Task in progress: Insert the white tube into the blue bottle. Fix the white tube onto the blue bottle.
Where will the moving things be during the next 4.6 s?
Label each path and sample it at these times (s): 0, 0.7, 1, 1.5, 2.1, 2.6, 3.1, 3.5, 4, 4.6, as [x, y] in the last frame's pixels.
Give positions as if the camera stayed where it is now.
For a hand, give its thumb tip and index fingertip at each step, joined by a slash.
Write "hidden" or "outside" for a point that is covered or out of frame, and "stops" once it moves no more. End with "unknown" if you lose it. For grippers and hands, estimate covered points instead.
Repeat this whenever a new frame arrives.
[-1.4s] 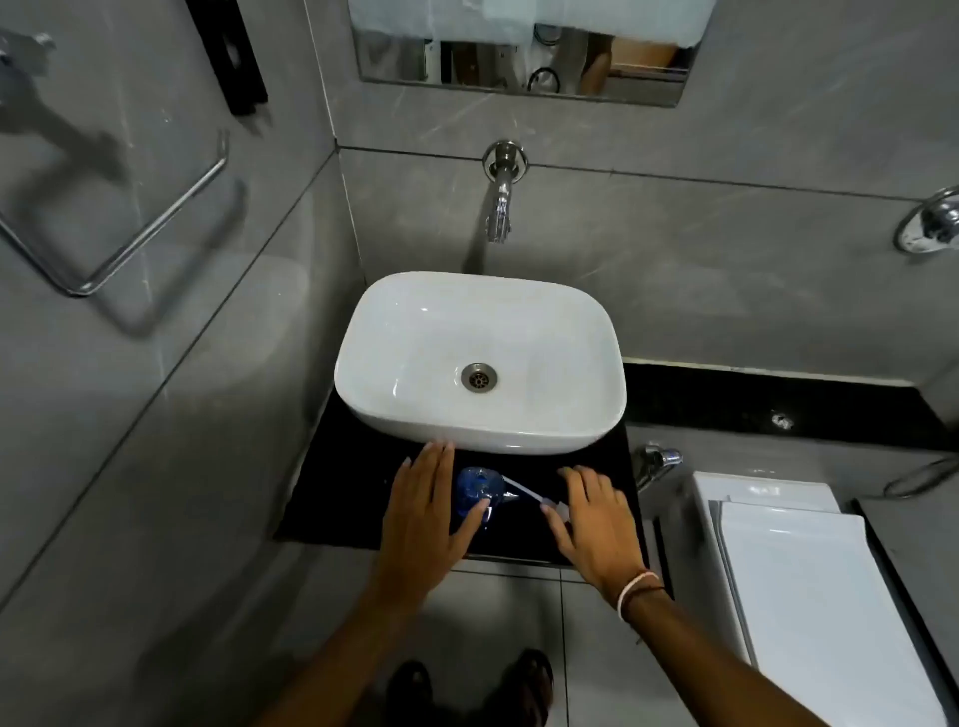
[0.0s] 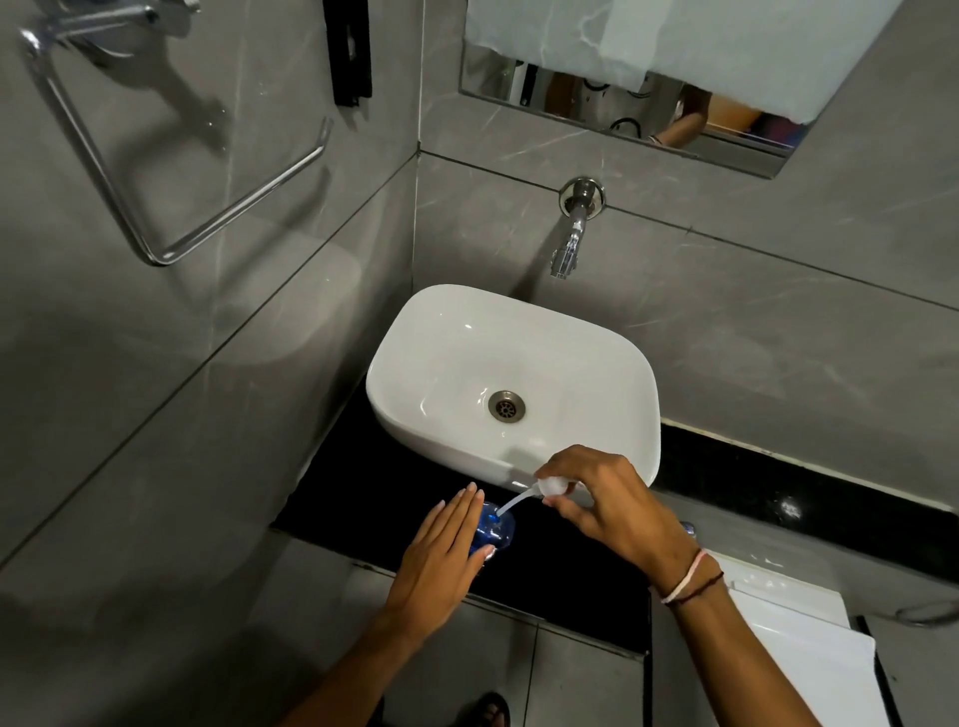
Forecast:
white pump with tube: [542, 490] [498, 513] stops
right hand: [548, 493]/[538, 483] [504, 518]/[482, 491] [494, 525]/[501, 510] [489, 532]/[498, 496] [490, 532]/[498, 495] [483, 529]/[501, 508] [490, 532]/[498, 502] [486, 528]/[494, 509] [482, 520]/[484, 501] [478, 523]/[496, 491]

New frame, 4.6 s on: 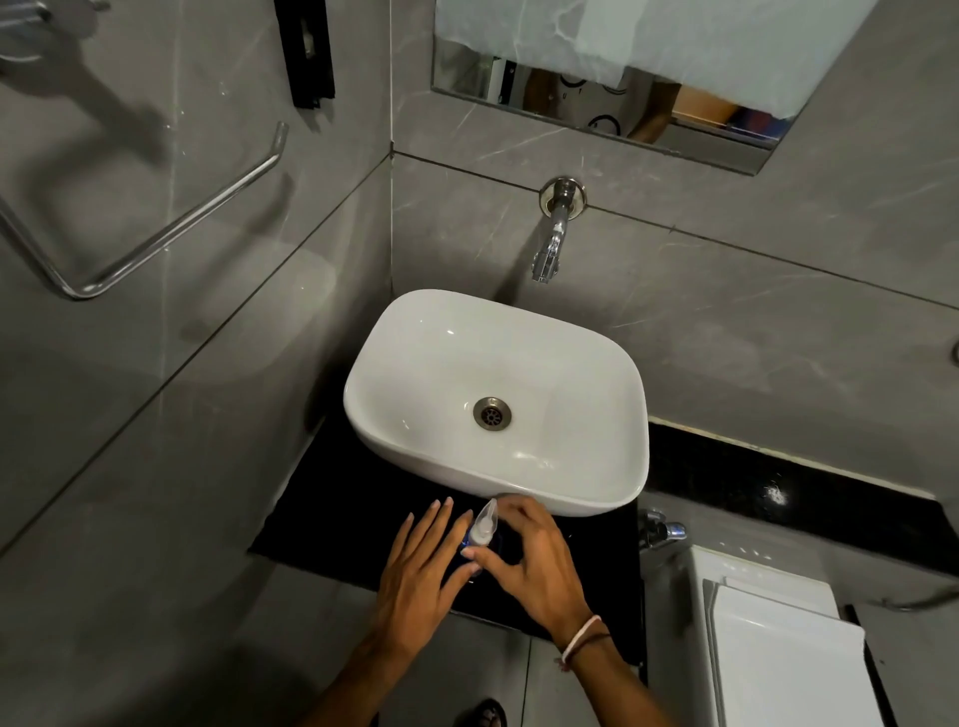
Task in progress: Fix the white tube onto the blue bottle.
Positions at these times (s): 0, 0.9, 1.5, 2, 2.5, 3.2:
blue bottle: [474, 546] [477, 555] [476, 547] [475, 548] [477, 542] [346, 496]
white pump with tube: [484, 525] [480, 536] [481, 534] [481, 534] [483, 533] [353, 484]
left hand: [472, 557]/[464, 515] [473, 558]/[463, 521] [471, 555]/[465, 514] [474, 552]/[464, 516] [477, 558]/[454, 503] [349, 513]/[341, 473]
right hand: [463, 543]/[482, 507] [500, 541]/[461, 523] [465, 557]/[478, 512] [474, 555]/[477, 508] [495, 565]/[504, 505] [368, 515]/[374, 479]

